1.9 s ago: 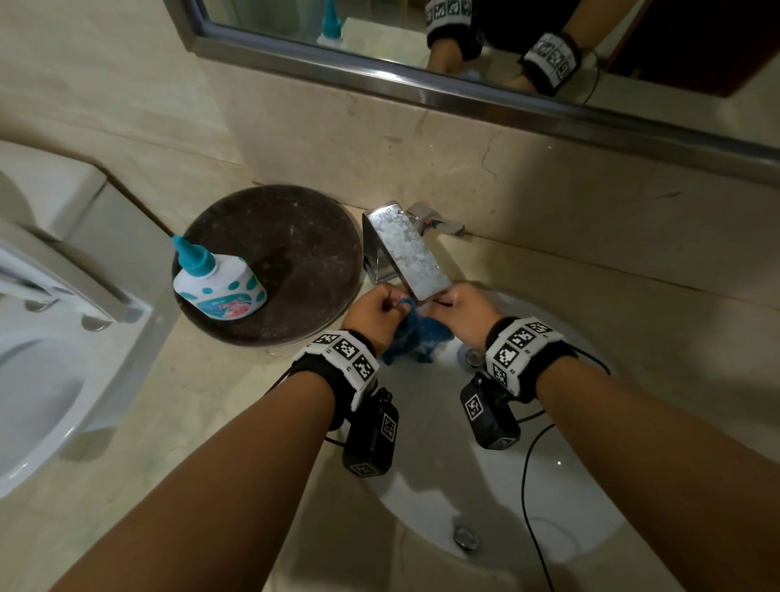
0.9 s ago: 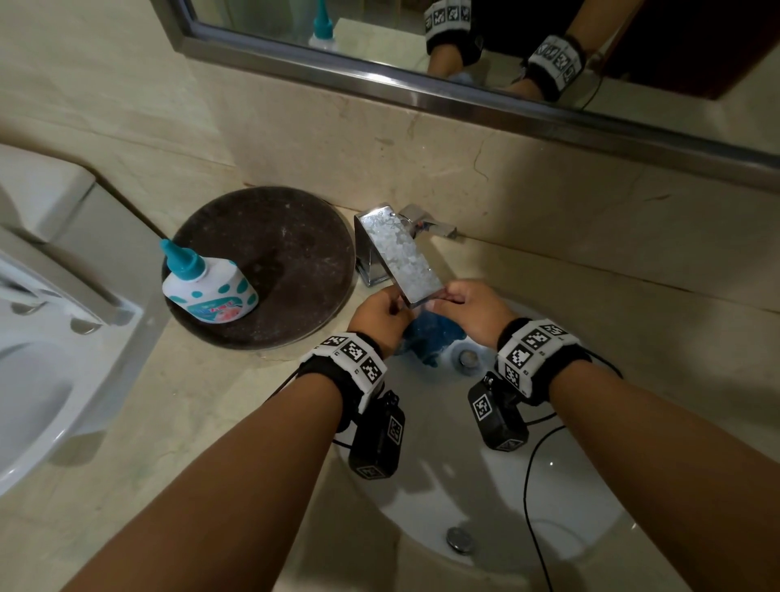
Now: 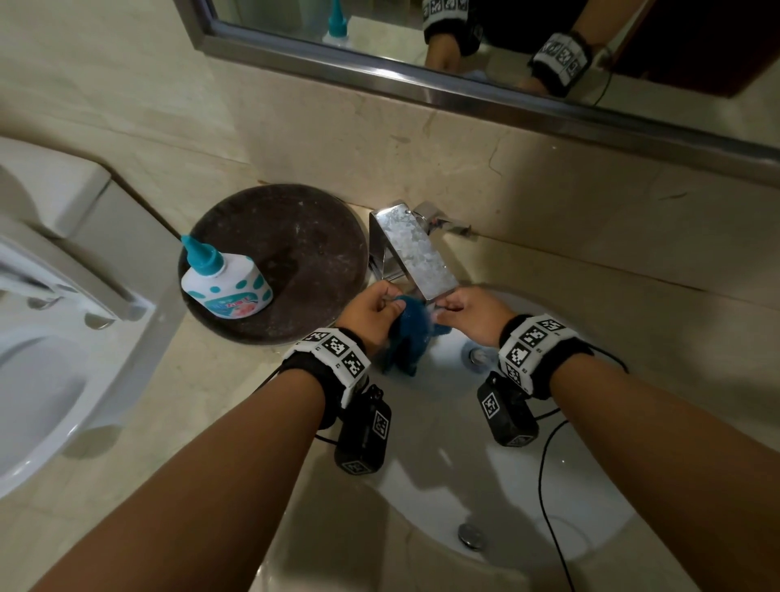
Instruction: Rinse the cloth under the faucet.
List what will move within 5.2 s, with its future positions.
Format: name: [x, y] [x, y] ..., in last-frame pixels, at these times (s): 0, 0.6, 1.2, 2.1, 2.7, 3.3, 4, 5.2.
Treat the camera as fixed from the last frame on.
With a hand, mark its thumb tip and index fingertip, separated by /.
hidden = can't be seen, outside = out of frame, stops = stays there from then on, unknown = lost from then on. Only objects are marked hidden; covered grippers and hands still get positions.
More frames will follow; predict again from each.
blue cloth: [411, 331] [428, 329] [419, 325] [447, 326] [449, 326] [416, 325] [419, 325] [451, 321]
left hand: [401, 303]/[404, 306] [397, 300]/[400, 304] [394, 295]/[397, 300] [411, 306]/[420, 302] [419, 304]/[430, 298] [402, 294]/[409, 301] [402, 292]/[410, 297] [431, 301]/[445, 287]
right hand: [431, 315]/[431, 323] [437, 301]/[432, 301] [431, 295]/[422, 289] [454, 295]/[448, 300] [454, 294]/[449, 300] [428, 301]/[418, 295] [435, 300]/[423, 300] [462, 291]/[449, 287]

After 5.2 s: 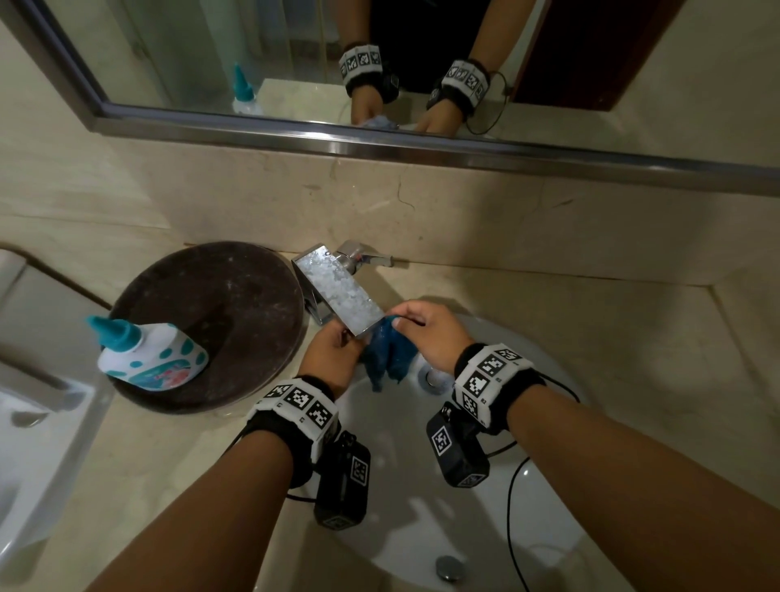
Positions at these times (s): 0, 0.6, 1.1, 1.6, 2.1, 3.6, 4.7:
blue cloth: [389, 350] [385, 351] [379, 360] [362, 365] [345, 362] [383, 362] [353, 360]
left hand: [367, 334]/[377, 319] [356, 342]/[358, 342] [349, 329]/[359, 331] [331, 328]/[339, 333] [322, 326]/[332, 328] [351, 339]/[354, 340] [324, 332]/[333, 333]
right hand: [394, 319]/[381, 318] [392, 322]/[380, 319] [382, 326]/[377, 333] [360, 331]/[352, 331] [373, 354]/[371, 354] [386, 321]/[382, 324] [370, 324]/[359, 327]

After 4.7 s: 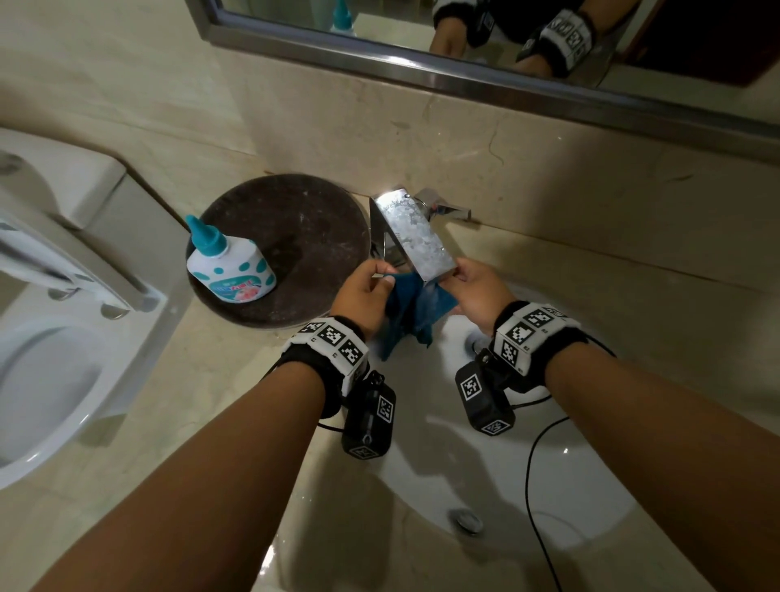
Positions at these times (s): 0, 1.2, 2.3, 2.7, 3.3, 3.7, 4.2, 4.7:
blue cloth: [413, 308] [418, 314] [448, 310] [453, 310] [446, 311] [434, 309] [418, 310] [413, 313]
left hand: [389, 275]/[399, 277] [386, 274]/[395, 276] [411, 284]/[423, 282] [422, 285]/[438, 268] [410, 283]/[423, 276] [407, 276]/[414, 276] [396, 277]/[406, 280] [394, 277]/[404, 280]
right hand: [436, 275]/[425, 276] [428, 283]/[419, 286] [460, 275]/[451, 278] [466, 275]/[453, 277] [460, 274]/[450, 277] [451, 273]/[443, 277] [437, 279]/[427, 276] [425, 302]/[417, 286]

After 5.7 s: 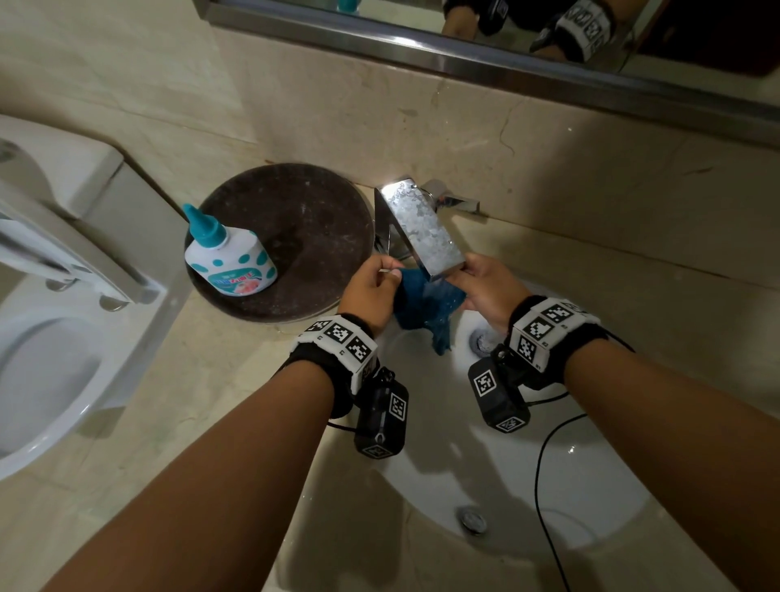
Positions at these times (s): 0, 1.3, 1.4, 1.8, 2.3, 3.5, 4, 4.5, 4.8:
blue cloth: [427, 303] [442, 307] [439, 308] [426, 311] [432, 307] [437, 307] [435, 304] stops
left hand: [395, 271]/[406, 272] [415, 284]/[426, 277] [415, 282]/[424, 277] [409, 276]/[417, 278] [404, 281]/[410, 284] [413, 287]/[419, 282] [408, 278]/[415, 284] [414, 269]/[424, 275] [413, 268]/[420, 275]
right hand: [438, 272]/[429, 269] [450, 270]/[441, 276] [448, 272]/[436, 278] [437, 275]/[424, 275] [441, 270]/[431, 275] [444, 271]/[432, 275] [448, 269]/[436, 272] [457, 266]/[451, 271] [459, 264]/[453, 266]

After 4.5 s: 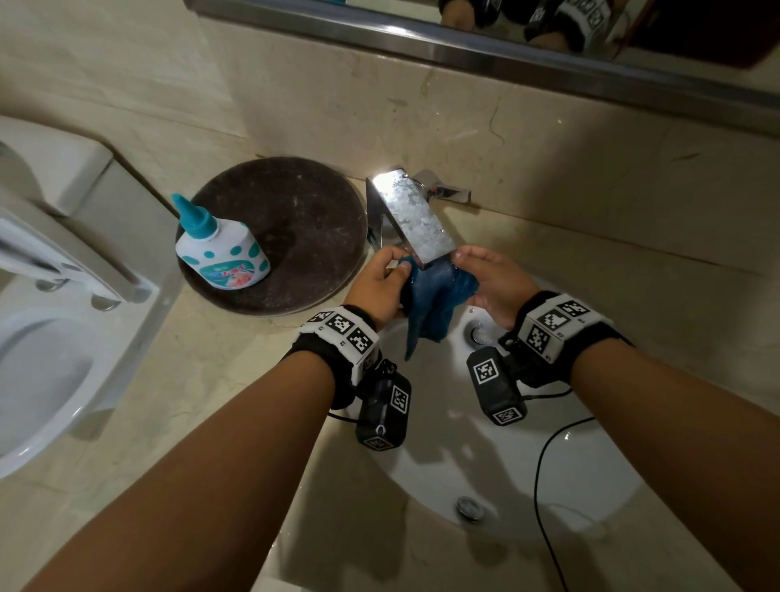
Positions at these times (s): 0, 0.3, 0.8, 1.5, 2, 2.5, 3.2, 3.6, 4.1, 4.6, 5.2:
blue cloth: [434, 294] [434, 291] [414, 291] [421, 289] [426, 291] [430, 292] [426, 289] [435, 296] [435, 292] [422, 288] [409, 288]
left hand: [407, 259]/[416, 264] [406, 258]/[413, 264] [390, 261]/[396, 266] [392, 258]/[399, 262] [393, 257]/[401, 261] [397, 254]/[406, 262] [391, 257]/[402, 265] [395, 257]/[406, 261] [398, 252]/[408, 256] [384, 250]/[395, 256] [374, 255]/[385, 260]
right hand: [450, 255]/[444, 259] [451, 253]/[445, 255] [434, 264]/[423, 258] [437, 253]/[426, 257] [441, 254]/[428, 254] [450, 254]/[439, 260] [446, 256]/[434, 261] [455, 251]/[444, 262] [457, 247]/[445, 258] [444, 254]/[427, 259] [432, 267]/[416, 259]

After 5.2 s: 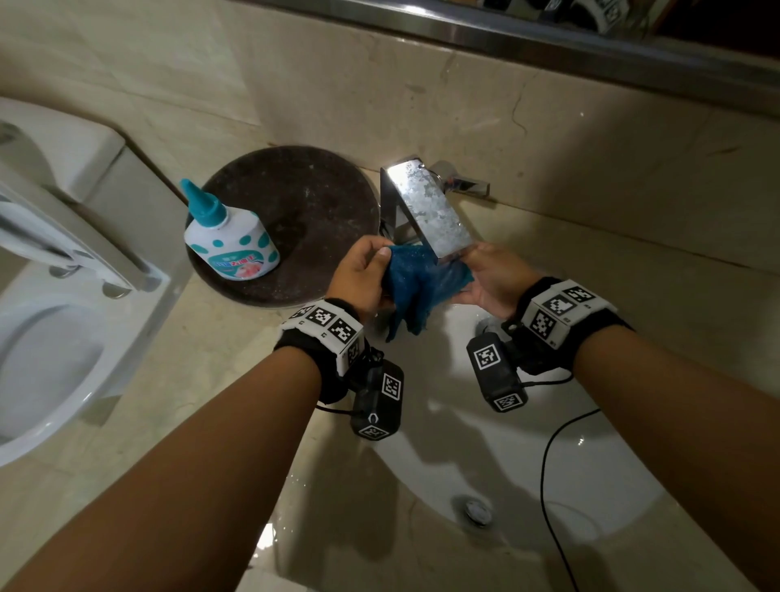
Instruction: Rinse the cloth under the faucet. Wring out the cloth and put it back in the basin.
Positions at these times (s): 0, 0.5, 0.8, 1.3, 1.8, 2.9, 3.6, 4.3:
blue cloth: [422, 283] [433, 291] [435, 291] [431, 291] [439, 298] [427, 282] [480, 324] [523, 306]
left hand: [386, 248]/[398, 254] [397, 254]/[406, 262] [403, 252]/[412, 258] [434, 299]/[427, 257] [437, 280]/[443, 259] [421, 269]/[427, 255] [467, 295]/[490, 276] [511, 265]/[531, 291]
right hand: [447, 262]/[430, 254] [456, 253]/[441, 258] [461, 249]/[445, 254] [450, 251]/[433, 252] [489, 229]/[476, 228] [479, 201]/[472, 193] [468, 353]/[462, 330] [505, 332]/[516, 288]

